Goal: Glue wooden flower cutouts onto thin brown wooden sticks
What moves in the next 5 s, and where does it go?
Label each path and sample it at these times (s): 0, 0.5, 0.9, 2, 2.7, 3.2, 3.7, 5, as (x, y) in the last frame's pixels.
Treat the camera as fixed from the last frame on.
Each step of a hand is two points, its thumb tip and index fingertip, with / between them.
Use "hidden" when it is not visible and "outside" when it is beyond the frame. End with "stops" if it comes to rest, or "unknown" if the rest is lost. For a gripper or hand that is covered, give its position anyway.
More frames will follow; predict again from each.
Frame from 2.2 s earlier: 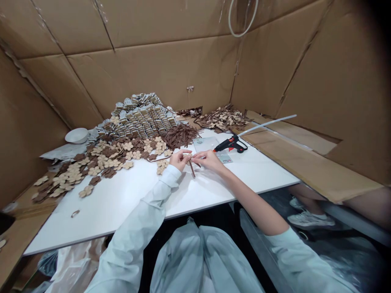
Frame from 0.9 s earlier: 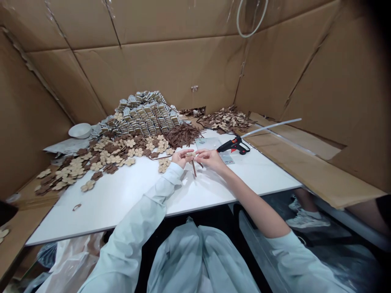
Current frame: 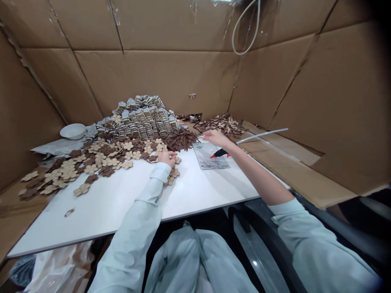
black and orange glue gun: (222, 152) (222, 152) (222, 152) (222, 152) (228, 150) (230, 144) (206, 156) (224, 146)
left hand: (175, 157)/(177, 155) (171, 157)/(172, 155) (171, 157)/(171, 154) (164, 159)/(164, 158) (183, 160)/(180, 154) (193, 176)/(188, 166) stops
right hand: (202, 138)/(201, 137) (196, 163)/(195, 166) (208, 157)/(206, 157) (178, 162)/(172, 159) (229, 159)/(237, 154) (228, 150)/(232, 144) (212, 160)/(211, 152) (221, 151)/(226, 145)

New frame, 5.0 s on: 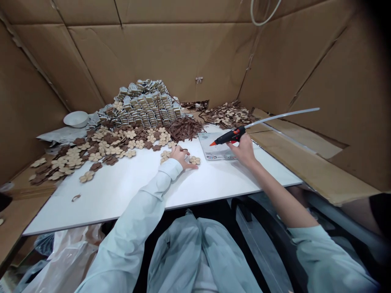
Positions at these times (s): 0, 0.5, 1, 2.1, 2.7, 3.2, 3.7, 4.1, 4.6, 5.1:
black and orange glue gun: (231, 136) (237, 141) stops
light wooden flower cutout: (194, 160) (195, 161) (195, 161) (195, 161) (195, 161) (195, 161) (195, 161) (195, 161) (196, 160) (191, 147)
thin brown stick: hidden hidden (184, 143) (183, 151) (181, 147) (179, 147) (183, 148) (185, 152) (202, 153) (200, 160)
right hand: (228, 142)/(234, 135) (239, 149)/(251, 143) (182, 144)/(185, 152) (187, 148)/(185, 155) (185, 151)/(183, 158) (184, 155)/(183, 159) (181, 145)/(181, 146) (185, 148)/(184, 148) (201, 151)/(201, 152) (199, 159)/(198, 159)

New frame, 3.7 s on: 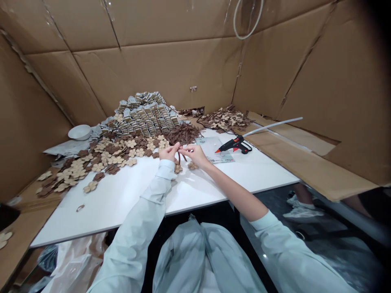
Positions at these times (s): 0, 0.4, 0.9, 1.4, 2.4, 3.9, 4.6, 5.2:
light wooden flower cutout: (193, 165) (193, 165) (194, 165) (188, 152) (192, 152) (188, 152) stops
thin brown stick: (181, 154) (183, 157) (199, 158) (197, 165) (196, 164) stops
left hand: (179, 143)/(180, 146) (178, 142)/(184, 147) (194, 161)/(191, 163) (187, 149)/(184, 151) (194, 152)/(190, 149) (191, 151)/(187, 150) (194, 154)/(188, 150) (194, 155)/(189, 151)
right hand: (179, 151)/(179, 152) (182, 154)/(182, 154) (198, 155)/(199, 157) (196, 163)/(196, 164) (194, 159)/(195, 161) (193, 158)/(193, 160) stops

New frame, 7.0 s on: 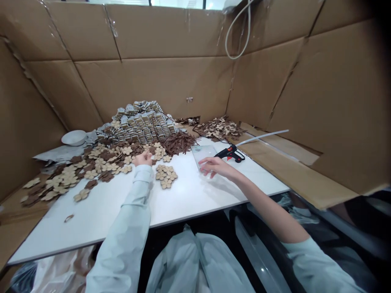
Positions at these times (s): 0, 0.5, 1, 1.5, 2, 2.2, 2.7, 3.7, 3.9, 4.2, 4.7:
black and orange glue gun: (228, 152) (228, 152) (227, 153) (229, 147) (203, 151) (200, 155) (193, 158) (199, 155) (205, 154) (207, 157) (206, 158)
light wooden flower cutout: hidden hidden (179, 169) (190, 172) stops
left hand: (154, 157)/(151, 149) (168, 168)/(165, 166) (185, 183)/(179, 165) (182, 177)/(186, 163) (189, 181)/(185, 166) (185, 181)/(182, 167) (181, 180)/(175, 173) (181, 180)/(175, 173) (184, 181)/(178, 166) (192, 179)/(188, 167) (192, 176)/(187, 171)
right hand: (202, 167)/(199, 165) (235, 158)/(236, 151) (228, 158)/(230, 156) (228, 153)/(231, 152) (206, 157)/(209, 152) (204, 159)/(206, 153) (200, 163)/(200, 155) (204, 160)/(205, 153) (209, 159)/(211, 156) (212, 161)/(213, 158) (213, 162)/(212, 157)

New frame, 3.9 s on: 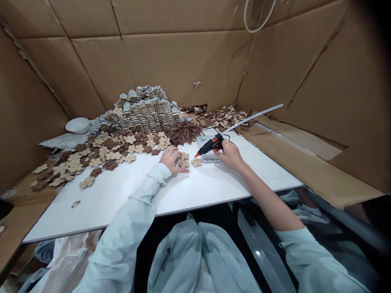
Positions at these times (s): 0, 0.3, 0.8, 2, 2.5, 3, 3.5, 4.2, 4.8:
black and orange glue gun: (211, 145) (213, 148) (212, 148) (231, 142) (231, 146) (235, 145) stops
thin brown stick: hidden hidden hidden hidden hidden (171, 131) (175, 133) (183, 140) (186, 149)
left hand: (188, 172)/(182, 157) (197, 170)/(192, 157) (196, 168)/(191, 161) (183, 145)/(183, 148) (179, 146)/(174, 146) (173, 124)/(172, 129) (170, 121)/(170, 127) (185, 142)/(186, 135) (187, 146)/(186, 142)
right hand: (215, 150)/(217, 146) (218, 152)/(219, 149) (219, 153)/(218, 148) (230, 146)/(235, 142) (229, 151)/(234, 148) (233, 166)/(230, 162) (179, 131)/(177, 138) (185, 138)/(183, 140) (181, 142)/(192, 150)

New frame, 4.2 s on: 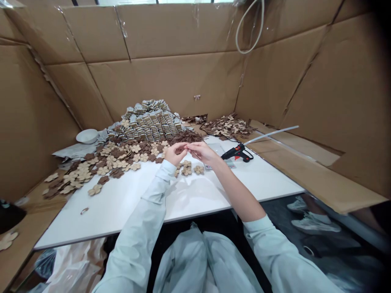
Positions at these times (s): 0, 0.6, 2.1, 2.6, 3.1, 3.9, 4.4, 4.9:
light wooden flower cutout: (187, 164) (187, 164) (187, 164) (187, 164) (187, 164) (186, 164) (182, 152) (183, 151)
thin brown stick: (186, 148) (189, 157) (184, 159) (183, 159) (187, 160) (194, 155) (191, 157) (189, 158)
left hand: (188, 150)/(189, 144) (190, 153)/(188, 151) (185, 149)/(184, 152) (184, 148)/(183, 151) unknown
right hand: (188, 147)/(186, 149) (184, 150)/(194, 157) (186, 159)/(187, 160) (185, 157)/(185, 159) (185, 154)/(185, 156) (191, 149)/(191, 151) (188, 152)/(187, 155) (186, 155)/(186, 158)

